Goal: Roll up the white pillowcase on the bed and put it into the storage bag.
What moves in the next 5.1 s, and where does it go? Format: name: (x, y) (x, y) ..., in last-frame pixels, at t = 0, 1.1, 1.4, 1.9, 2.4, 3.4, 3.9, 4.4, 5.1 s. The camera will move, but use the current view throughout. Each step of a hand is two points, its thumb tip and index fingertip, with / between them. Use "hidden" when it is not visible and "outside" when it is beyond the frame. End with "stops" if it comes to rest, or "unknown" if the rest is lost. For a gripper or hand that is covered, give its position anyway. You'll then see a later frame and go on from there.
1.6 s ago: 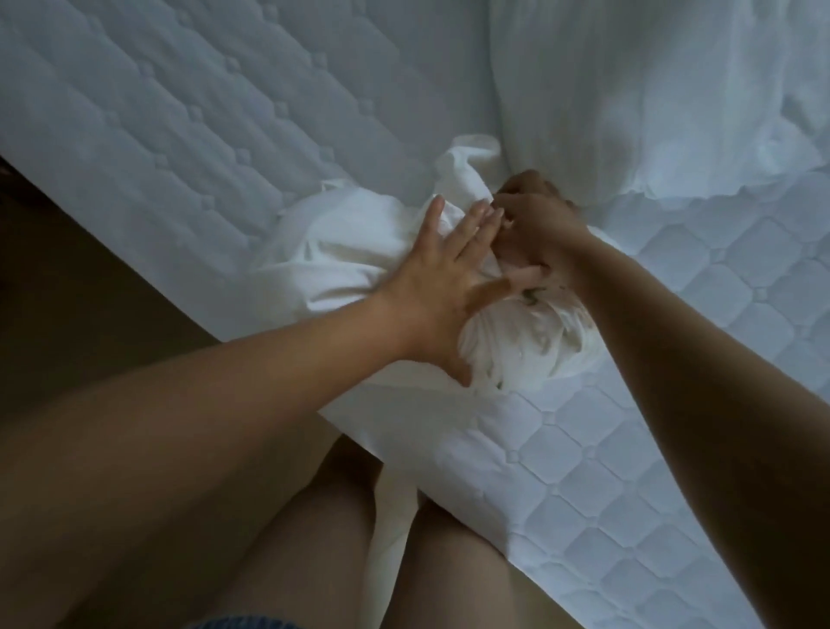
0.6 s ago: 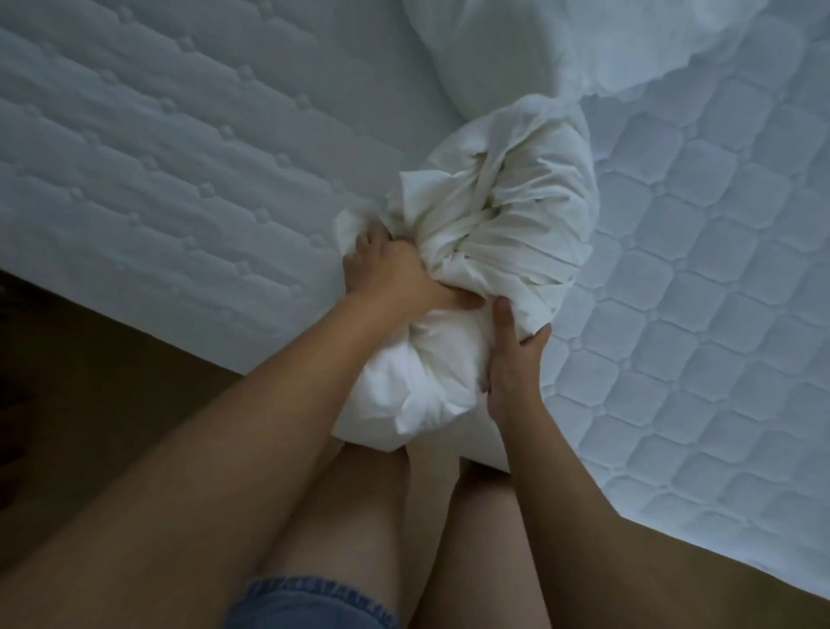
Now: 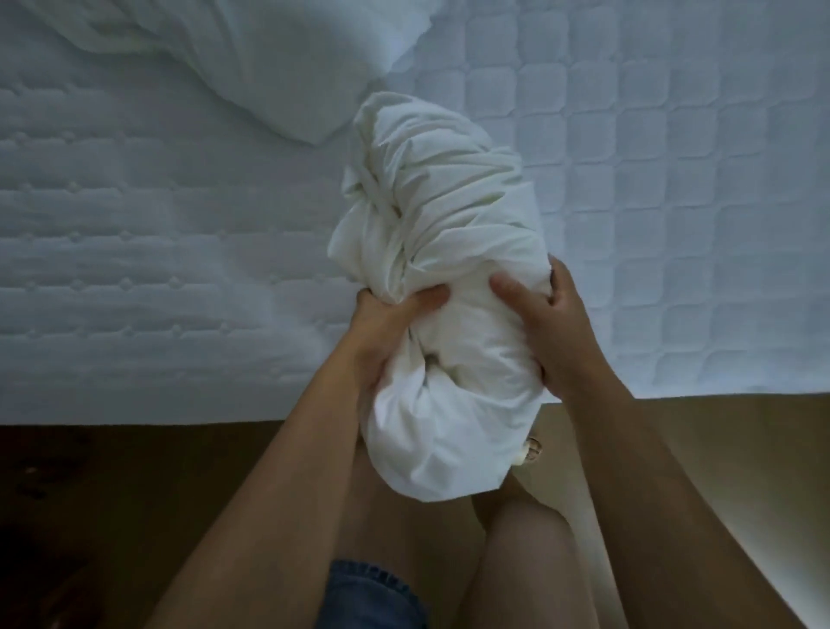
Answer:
rolled white pillowcase: (447, 298) outside outside outside outside outside outside outside outside
left hand: (452, 287)/(403, 279) outside outside outside outside outside outside outside outside
right hand: (492, 270)/(515, 247) outside unknown

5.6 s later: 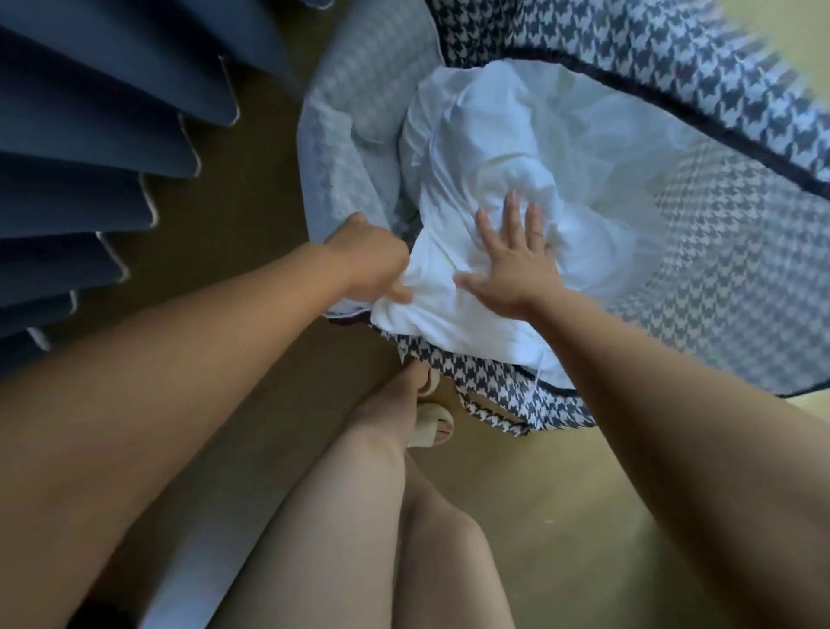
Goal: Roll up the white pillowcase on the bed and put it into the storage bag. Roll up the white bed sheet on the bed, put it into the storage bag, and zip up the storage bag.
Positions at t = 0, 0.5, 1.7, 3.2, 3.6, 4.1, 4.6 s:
rolled white pillowcase: (493, 220) (460, 231) (563, 512) hidden hidden hidden hidden
houndstooth storage bag: (564, 214) (567, 219) (711, 474) hidden hidden hidden hidden
left hand: (414, 289)/(375, 275) (424, 298)/(343, 269) outside outside outside outside outside
right hand: (457, 270)/(479, 207) (455, 306)/(454, 321) outside outside outside outside outside

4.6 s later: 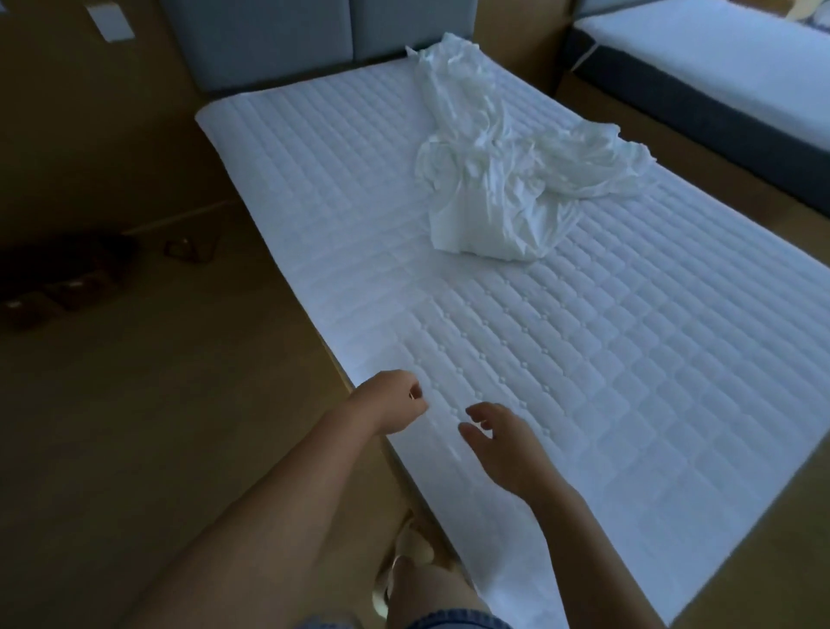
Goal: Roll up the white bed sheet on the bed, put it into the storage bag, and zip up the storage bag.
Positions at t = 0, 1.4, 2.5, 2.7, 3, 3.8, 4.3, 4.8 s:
white bed sheet: (508, 169) (493, 193) (418, 171) (414, 174) (420, 187) (435, 208) (433, 209) (416, 214)
left hand: (426, 397)/(419, 398) (455, 208)/(453, 215) (370, 263)/(385, 259) (368, 227)/(387, 169) (405, 236)/(389, 212) (438, 190)/(447, 187) (449, 153)/(458, 137) (417, 184)/(451, 177)
right hand: (459, 415)/(462, 401) (468, 218)/(470, 221) (391, 234)/(398, 230) (386, 220)/(392, 217) (427, 241)/(455, 228) (417, 230)/(435, 223) (443, 192)/(442, 182) (403, 183)/(428, 179)

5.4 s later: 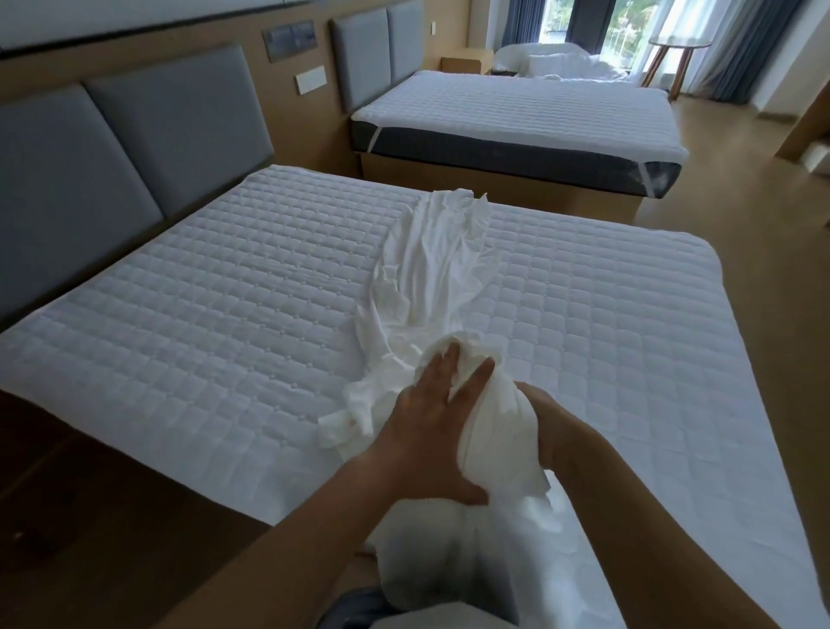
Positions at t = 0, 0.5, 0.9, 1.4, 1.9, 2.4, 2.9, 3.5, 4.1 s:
white bed sheet: (447, 415) (441, 434) (450, 431) (453, 463) (447, 493) (426, 491) (433, 430) (416, 396) (412, 433)
left hand: (498, 491)/(481, 351) (473, 436)/(474, 415) (480, 426)/(443, 338) (461, 509)/(476, 430) (440, 525)/(451, 512) (448, 578)/(431, 500) (424, 428)/(408, 407) (422, 444)/(394, 385) (400, 466)/(394, 443)
right hand: (477, 390)/(477, 404) (443, 513)/(461, 368) (461, 432)/(467, 357) (464, 433)/(480, 443) (446, 607)/(448, 519) (435, 533)/(429, 465) (403, 470)/(421, 424) (395, 382)/(419, 359) (395, 427)/(406, 427)

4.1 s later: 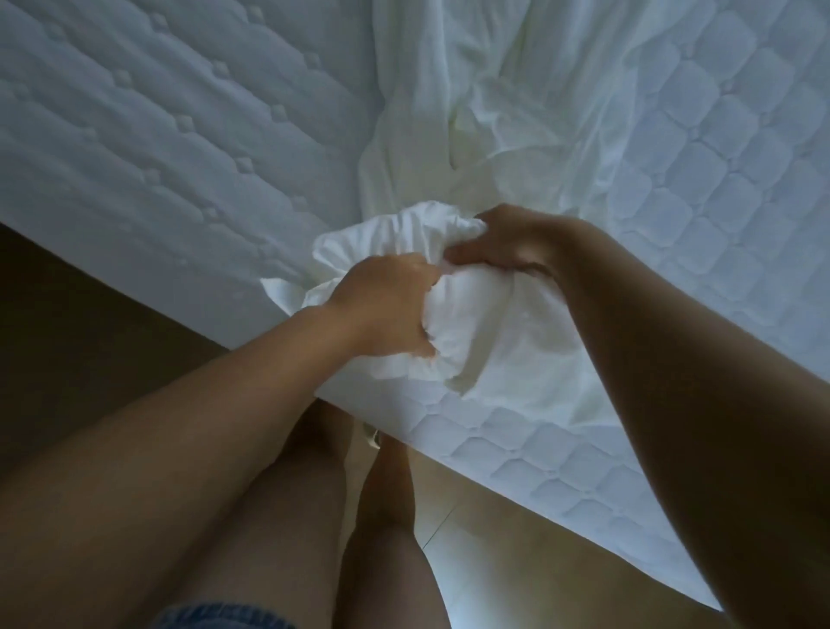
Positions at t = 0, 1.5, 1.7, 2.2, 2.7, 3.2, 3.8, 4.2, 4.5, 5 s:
white bed sheet: (473, 279) (501, 127) (499, 132) (478, 198) (436, 288) (507, 199) (530, 74) (510, 122) (465, 252) (440, 265)
left hand: (441, 351)/(435, 288) (529, 177)/(505, 77) (531, 144)/(498, 78) (503, 239)/(472, 147) (392, 409)/(456, 306) (504, 222)/(500, 83) (525, 21)/outside (503, 61)/(454, 58) (451, 229)/(401, 203) (441, 336)/(498, 311)
right hand: (442, 256)/(457, 246) (530, 51)/(535, 79) (525, 64)/(538, 82) (499, 132)/(479, 156) (474, 215)/(473, 232) (452, 280)/(511, 198) outside (515, 14)/(521, 57) (452, 185)/(469, 195) (467, 183)/(463, 208)

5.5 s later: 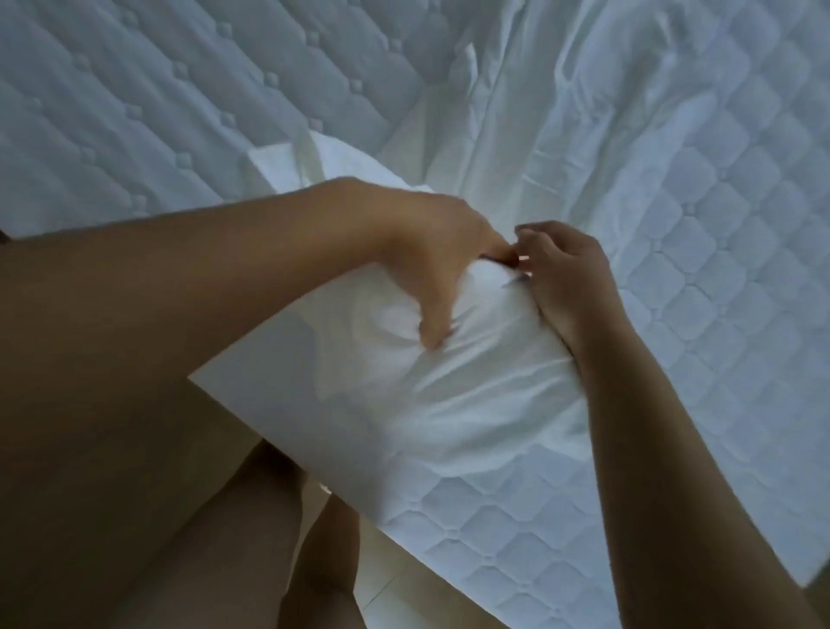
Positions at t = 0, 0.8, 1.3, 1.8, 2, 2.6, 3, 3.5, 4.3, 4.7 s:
white bed sheet: (460, 305) (519, 187) (494, 231) (421, 345) (427, 351) (563, 201) (555, 148) (551, 156) (453, 332) (443, 325)
left hand: (433, 347)/(513, 267) (514, 151)/(503, 99) (490, 214)/(477, 152) (382, 422)/(445, 385) (371, 426)/(463, 354) (595, 136)/(584, 93) (567, 86)/(550, 56) (574, 80)/(553, 60) (458, 278)/(433, 235) (430, 293)/(323, 238)
right hand: (525, 236)/(510, 253) (539, 120)/(561, 106) (508, 170)/(516, 162) (441, 317)/(470, 283) (457, 306)/(487, 273) (628, 143)/(646, 127) (562, 119)/(596, 97) (589, 84)/(606, 72) (459, 288)/(484, 252) (454, 288)/(504, 256)

